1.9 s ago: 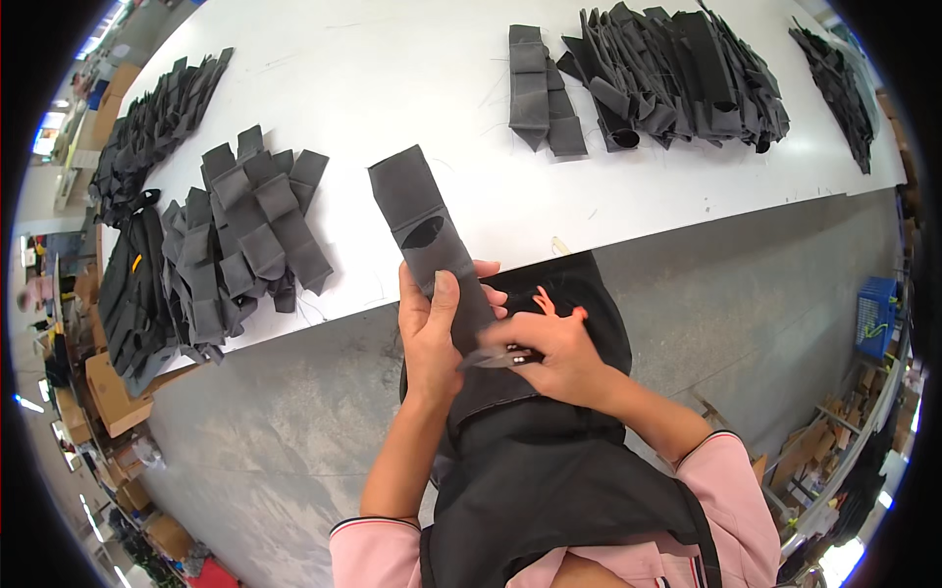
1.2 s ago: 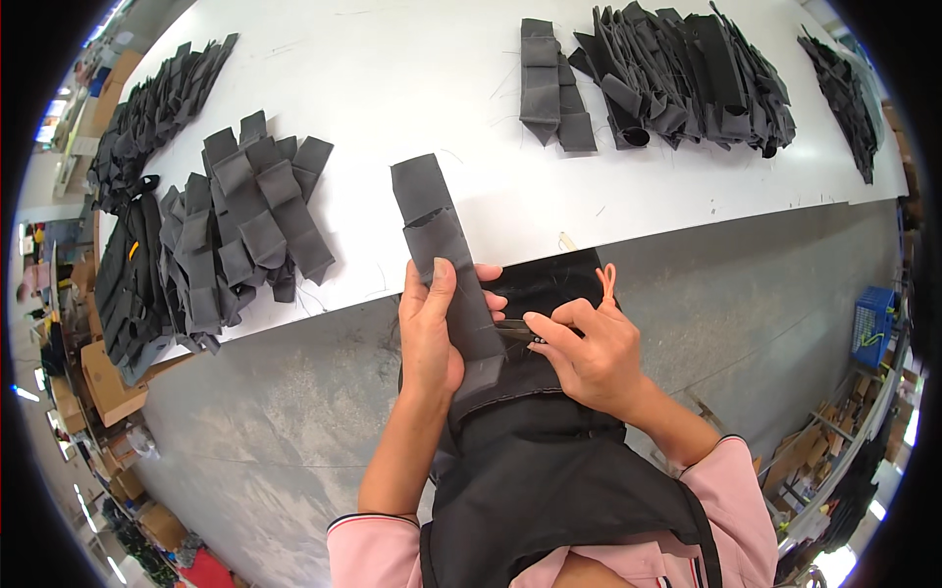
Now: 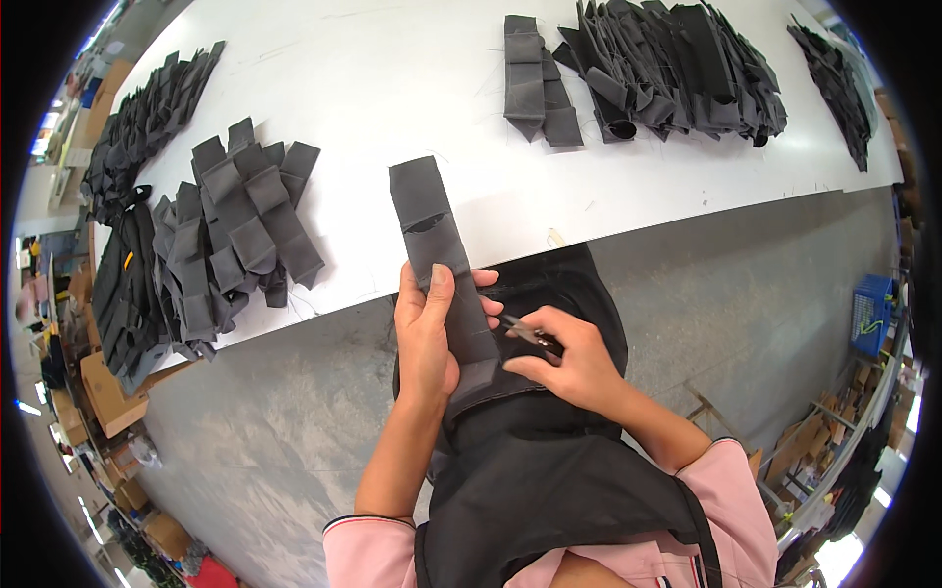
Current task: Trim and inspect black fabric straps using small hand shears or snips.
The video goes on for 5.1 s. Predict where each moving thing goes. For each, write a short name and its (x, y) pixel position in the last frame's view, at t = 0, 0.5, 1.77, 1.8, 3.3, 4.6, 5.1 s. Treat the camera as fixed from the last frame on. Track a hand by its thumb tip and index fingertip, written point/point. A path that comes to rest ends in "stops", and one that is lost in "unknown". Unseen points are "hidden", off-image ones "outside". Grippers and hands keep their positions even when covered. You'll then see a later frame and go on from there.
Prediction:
thread snips with orange cord: (533, 337) (575, 318) (534, 355) (534, 355) (516, 253) (538, 323) (547, 324)
black fabric strap: (445, 278) (458, 283) (468, 288) (468, 288) (505, 337) (480, 333) (482, 331)
left hand: (442, 259)/(453, 256) (459, 270)/(468, 266) (462, 273)/(476, 272) (461, 273)/(475, 272) (526, 358)/(495, 343) (488, 345)/(491, 320) (490, 343)/(492, 319)
right hand: (512, 357)/(521, 338) (549, 317)/(549, 296) (543, 366)/(539, 345) (544, 366)/(541, 345) (496, 260)/(490, 272) (537, 336)/(539, 313) (544, 337)/(543, 314)

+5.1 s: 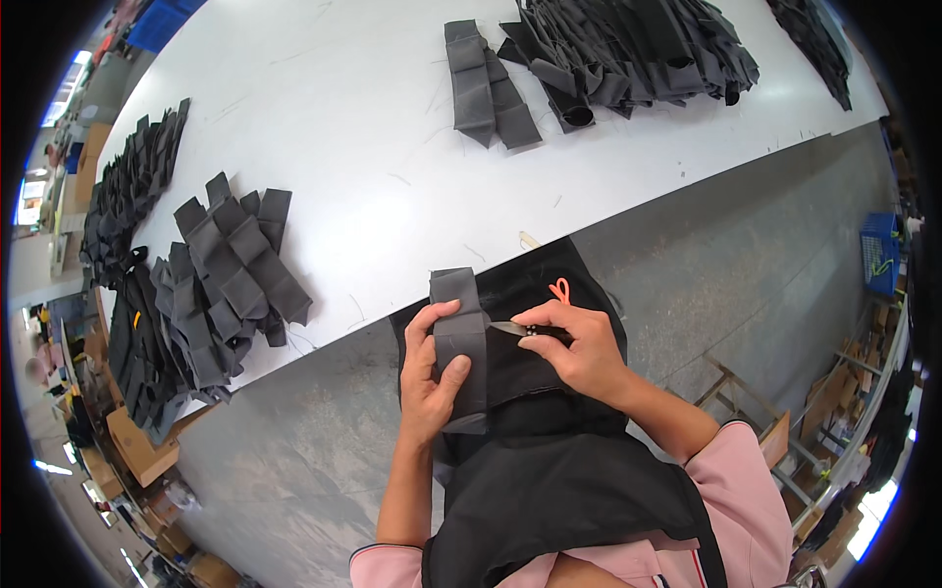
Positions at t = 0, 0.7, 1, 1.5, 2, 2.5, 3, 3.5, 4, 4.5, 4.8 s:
thread snips with orange cord: (525, 331) (494, 337) (525, 325) (513, 303) (519, 314) (510, 319) (485, 325) (490, 321) (527, 323) (480, 267) (528, 341)
black fabric strap: (462, 347) (466, 350) (439, 336) (460, 309) (452, 317) (463, 318) (460, 319) (461, 318) (464, 322) (475, 329) (462, 332)
left hand: (470, 358)/(471, 334) (477, 365)/(478, 340) (410, 294)/(429, 284) (415, 320)/(431, 303) (465, 326)/(461, 322) (473, 327)/(471, 327) (476, 331)/(470, 328) (482, 333)/(475, 331) (469, 325)/(477, 323) (469, 321)/(479, 315) (446, 311)/(458, 324)
right hand: (525, 344)/(520, 321) (502, 351)/(503, 326) (518, 345)/(517, 322) (492, 330)/(498, 329) (521, 322)/(522, 296) (519, 326)/(518, 308) (498, 334)/(490, 313) (502, 330)/(496, 313) (521, 338)/(518, 304) (465, 292)/(469, 302) (521, 350)/(520, 321)

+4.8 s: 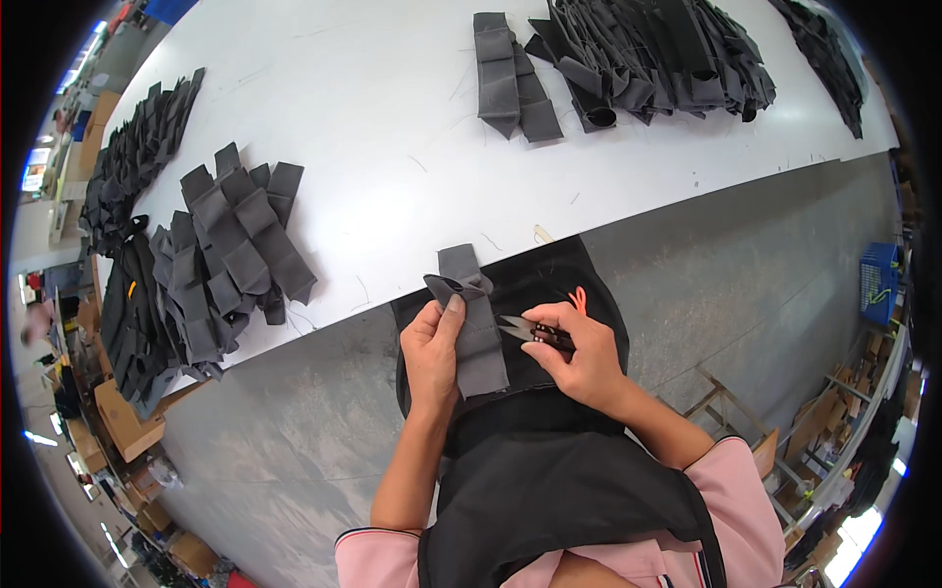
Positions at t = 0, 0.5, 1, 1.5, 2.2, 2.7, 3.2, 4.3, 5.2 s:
thread snips with orange cord: (539, 334) (528, 335) (517, 346) (527, 336) (517, 349) (539, 350) (541, 148) (503, 226) (526, 223)
black fabric strap: (473, 319) (475, 325) (475, 326) (481, 330) (483, 326) (470, 286) (190, 228) stops
black fabric strap: (496, 75) (496, 75) (496, 75) (496, 75) (496, 75) (496, 75) (498, 71) (473, 222) (495, 224)
left hand: (457, 297)/(468, 311) (458, 301)/(463, 327) (460, 304)/(468, 321) (469, 308)/(477, 323) (473, 305)/(479, 329) (429, 293)/(454, 288) (198, 281)/(191, 267) (493, 276)/(464, 224) (463, 254)/(458, 244)
right hand: (530, 343)/(532, 312) (533, 344)/(529, 325) (527, 353)/(523, 332) (527, 348)/(528, 324) (516, 360)/(528, 342) (527, 366)/(540, 339) (526, 148)/(525, 141) (473, 257)/(482, 227) (520, 254)/(507, 237)

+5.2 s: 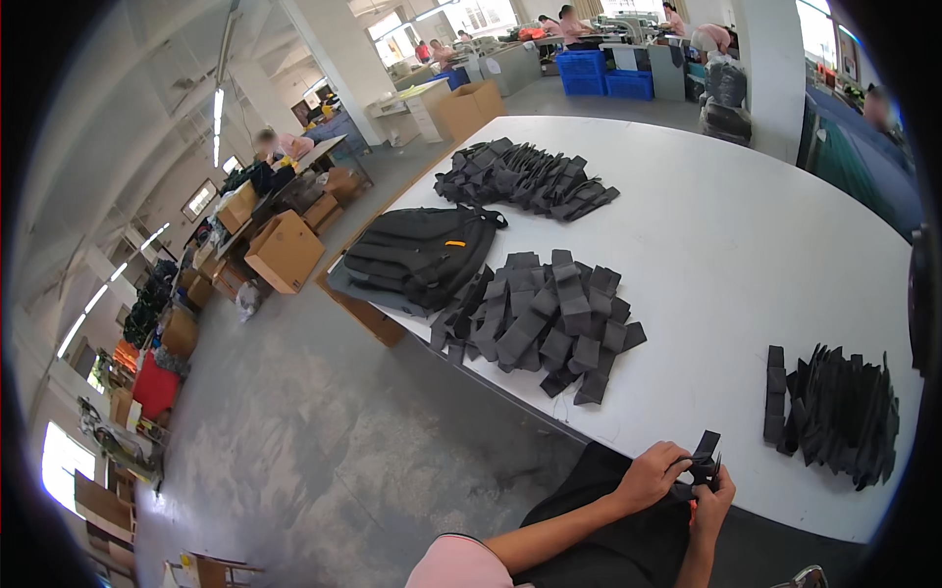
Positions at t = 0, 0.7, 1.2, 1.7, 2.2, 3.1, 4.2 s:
thread snips with orange cord: (715, 473) (717, 476) (668, 480) (673, 493) (681, 513) (678, 527) (668, 522)
black fabric strap: (702, 462) (692, 476) (632, 497) (641, 499) (640, 508) (638, 518) (640, 520)
left hand: (685, 461)/(685, 455) (681, 466)/(682, 467) (655, 452)/(653, 480) (658, 455)/(648, 488) (664, 470)/(649, 500) (661, 485)/(642, 511) (659, 485)/(643, 514)
right hand: (697, 487)/(701, 473) (698, 490)/(700, 470) (661, 475)/(668, 472) (681, 507)/(683, 488) (669, 524)/(675, 503) (665, 541)/(670, 521) (671, 533)/(680, 514)

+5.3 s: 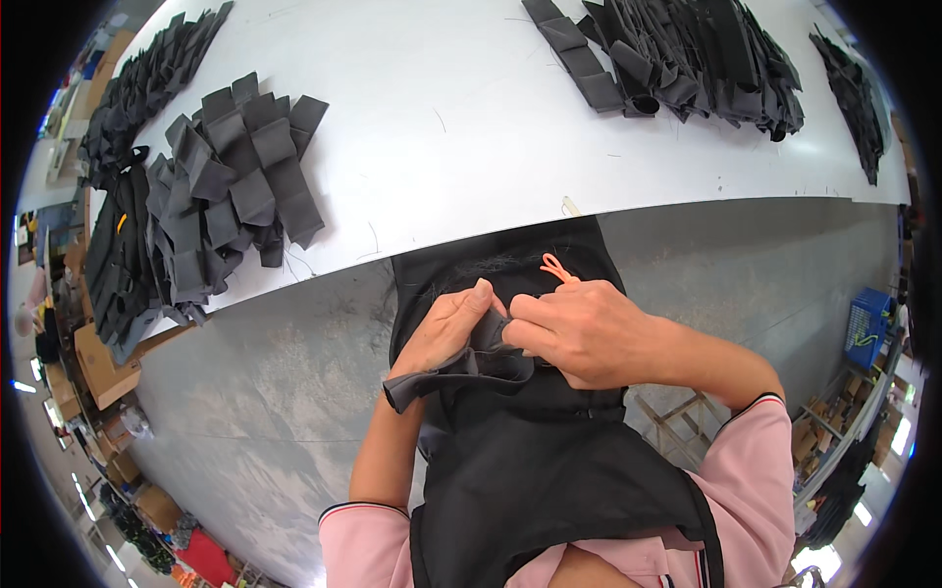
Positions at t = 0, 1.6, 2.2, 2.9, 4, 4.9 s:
thread snips with orange cord: (515, 344) (523, 303) (532, 301) (510, 300) (501, 329) (491, 293)
black fabric strap: (474, 363) (463, 264) (463, 258) (443, 250) (449, 252) (437, 241)
left hand: (485, 277)/(502, 323) (490, 298)/(463, 274) (487, 298)/(459, 263) (423, 252)/(466, 234) (421, 255)/(466, 235) (426, 263)/(460, 234)
right hand: (544, 341)/(532, 337) (533, 316)/(522, 287) (542, 315)/(537, 290) (503, 311)/(508, 289) (515, 340)/(513, 321) (501, 304)/(501, 281)

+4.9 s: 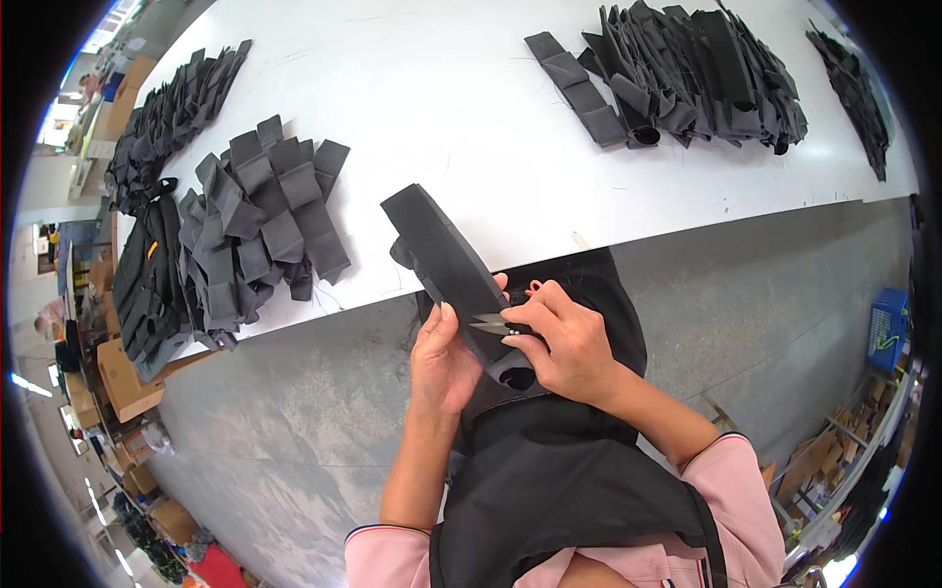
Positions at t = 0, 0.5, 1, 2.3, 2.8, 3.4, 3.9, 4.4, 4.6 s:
thread snips with orange cord: (503, 326) (507, 334) (533, 319) (499, 341) (492, 361) (497, 362) (535, 355) (555, 309) (553, 299)
black fabric strap: (453, 279) (466, 284) (473, 289) (463, 306) (469, 308) (474, 308) (489, 321) (498, 320) (501, 325)
left hand: (444, 300)/(475, 272) (451, 302)/(480, 277) (449, 298)/(476, 283) (470, 309)/(474, 332) (482, 312)/(476, 343) (488, 317)/(485, 340) (456, 298)/(480, 268) (463, 303)/(483, 285) (467, 308)/(488, 286)
right hand: (514, 337)/(512, 315) (518, 339)/(516, 321) (541, 327)/(543, 312) (503, 348)/(507, 330) (501, 366)/(502, 350) (502, 365)/(502, 350) (503, 372)/(501, 352) (556, 322)/(563, 294) (558, 311)/(559, 285)

